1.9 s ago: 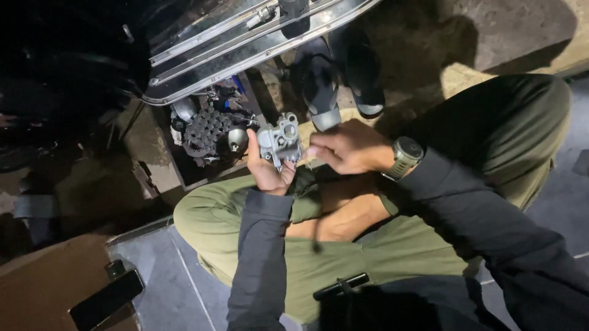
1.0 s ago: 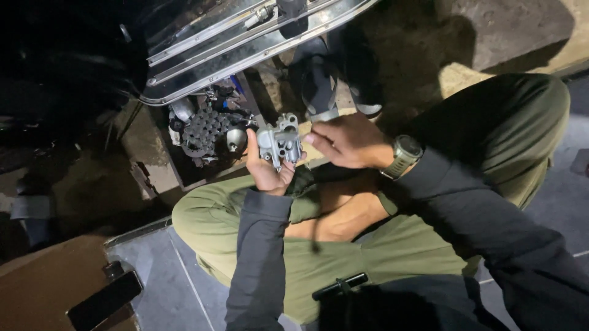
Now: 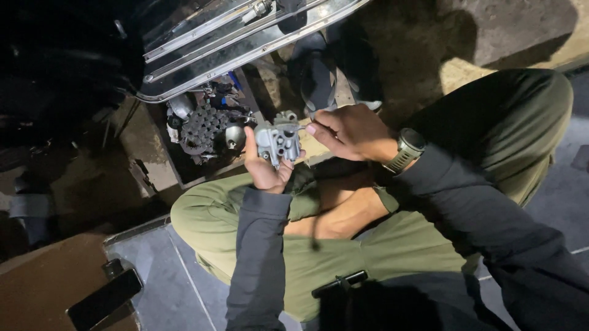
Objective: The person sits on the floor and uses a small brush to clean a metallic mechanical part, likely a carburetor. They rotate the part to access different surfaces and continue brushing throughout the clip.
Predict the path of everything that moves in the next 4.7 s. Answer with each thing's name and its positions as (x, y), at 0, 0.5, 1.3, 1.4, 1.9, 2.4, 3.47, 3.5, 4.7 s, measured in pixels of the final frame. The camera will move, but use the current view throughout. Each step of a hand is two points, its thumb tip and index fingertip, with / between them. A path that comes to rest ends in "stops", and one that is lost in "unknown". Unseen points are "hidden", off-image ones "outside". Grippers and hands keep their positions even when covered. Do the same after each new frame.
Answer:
left hand: (243, 130)/(282, 126) (241, 131)/(279, 126) (238, 133)/(274, 124) (236, 133)/(273, 124) (244, 131)/(280, 123) (245, 130)/(282, 124) (245, 132)/(275, 124) (246, 131)/(276, 125) (239, 134)/(270, 122)

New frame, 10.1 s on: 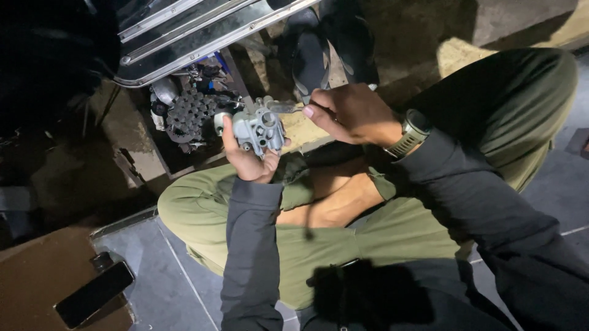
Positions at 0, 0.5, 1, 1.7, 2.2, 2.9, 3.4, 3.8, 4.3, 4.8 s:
silver metal carburetor: (259, 127) (269, 127) (271, 127) (268, 127) (259, 127) (258, 126) (258, 126) (260, 126) stops
small blue-handled brush: (306, 107) (304, 110) (305, 110) (303, 115) (303, 116) (303, 118) (302, 116) (302, 119) (294, 140) (297, 123)
left hand: (223, 120)/(260, 109) (233, 118)/(270, 112) (237, 118)/(272, 109) (231, 117)/(264, 112) (223, 121)/(260, 103) (220, 122)/(259, 101) (221, 121)/(260, 100) (222, 120)/(262, 101) (223, 119)/(256, 100) (229, 119)/(264, 108)
right hand: (310, 111)/(321, 112) (308, 116)/(321, 116) (310, 116)/(319, 113) (307, 121)/(319, 117) (307, 121)/(320, 117) (305, 124)/(320, 121) (305, 124)/(318, 123) (305, 124)/(313, 124) (298, 147)/(309, 139) (301, 128)/(308, 125)

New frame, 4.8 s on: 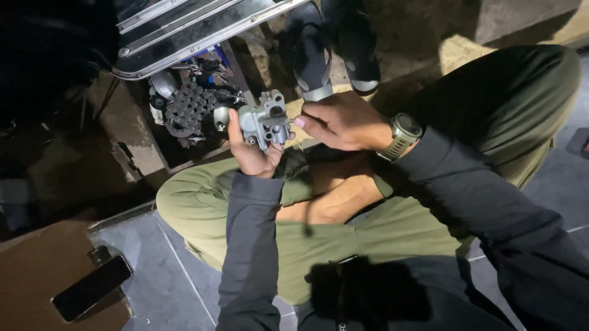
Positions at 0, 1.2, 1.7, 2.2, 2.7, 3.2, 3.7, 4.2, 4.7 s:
small blue-handled brush: (297, 119) (293, 132) (295, 122) (293, 133) (293, 120) (294, 123) (293, 136) (303, 115) (302, 125)
left hand: (228, 114)/(264, 103) (228, 112)/(260, 102) (233, 111)/(266, 105) (231, 111)/(260, 101) (231, 113)/(262, 100) (230, 110)/(261, 100) (223, 112)/(258, 97) (221, 111)/(263, 90) (222, 112)/(258, 97)
right hand: (301, 124)/(308, 120) (296, 138)/(310, 136) (298, 130)/(310, 128) (297, 140)/(310, 137) (296, 128)/(305, 126) (297, 131)/(309, 129) (295, 141)/(306, 137) (307, 119)/(309, 112) (305, 132)/(311, 124)

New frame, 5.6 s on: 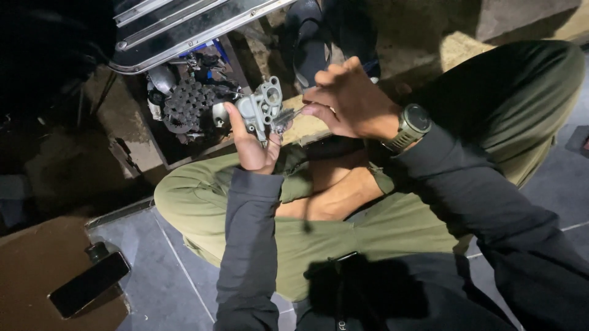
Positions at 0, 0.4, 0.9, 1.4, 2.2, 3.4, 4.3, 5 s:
silver metal carburetor: (260, 109) (259, 109) (260, 109) (260, 110) (266, 115) (280, 133) (307, 191) (320, 268)
small blue-handled brush: (307, 106) (308, 107) (300, 118) (300, 119) (308, 107) (325, 97) (371, 158) (467, 314)
left hand: (225, 109)/(259, 95) (223, 108)/(257, 93) (240, 106)/(260, 95) (242, 106)/(263, 98) (243, 112)/(275, 97) (261, 126)/(285, 114) (279, 186)/(315, 171) (275, 275)/(338, 237)
right hand: (309, 114)/(310, 101) (306, 114)/(309, 102) (302, 125)/(304, 116) (300, 129)/(301, 118) (311, 113)/(308, 107) (331, 118)/(312, 106) (366, 187)/(351, 188) (438, 319)/outside

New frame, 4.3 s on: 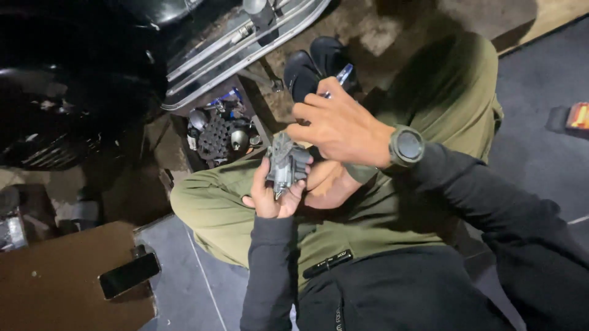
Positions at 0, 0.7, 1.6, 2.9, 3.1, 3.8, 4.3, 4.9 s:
silver metal carburetor: (286, 164) (266, 174) (248, 140) (274, 94) (274, 97) (275, 100) (273, 100) (276, 104)
small blue-handled brush: (310, 112) (300, 122) (271, 64) (279, 29) (286, 32) (291, 48) (283, 55) (282, 49)
left hand: (264, 159)/(292, 148) (232, 173)/(276, 149) (213, 138)/(257, 116) (251, 89)/(280, 80) (253, 93)/(278, 83) (255, 96)/(281, 87) (255, 94)/(279, 85) (257, 99)/(286, 92)
right hand: (314, 138)/(299, 136) (303, 148)/(283, 150) (284, 102)/(241, 88) (279, 54)/(266, 42) (289, 61)/(274, 50) (296, 71)/(277, 56) (292, 84)/(270, 68) (291, 83)/(272, 68)

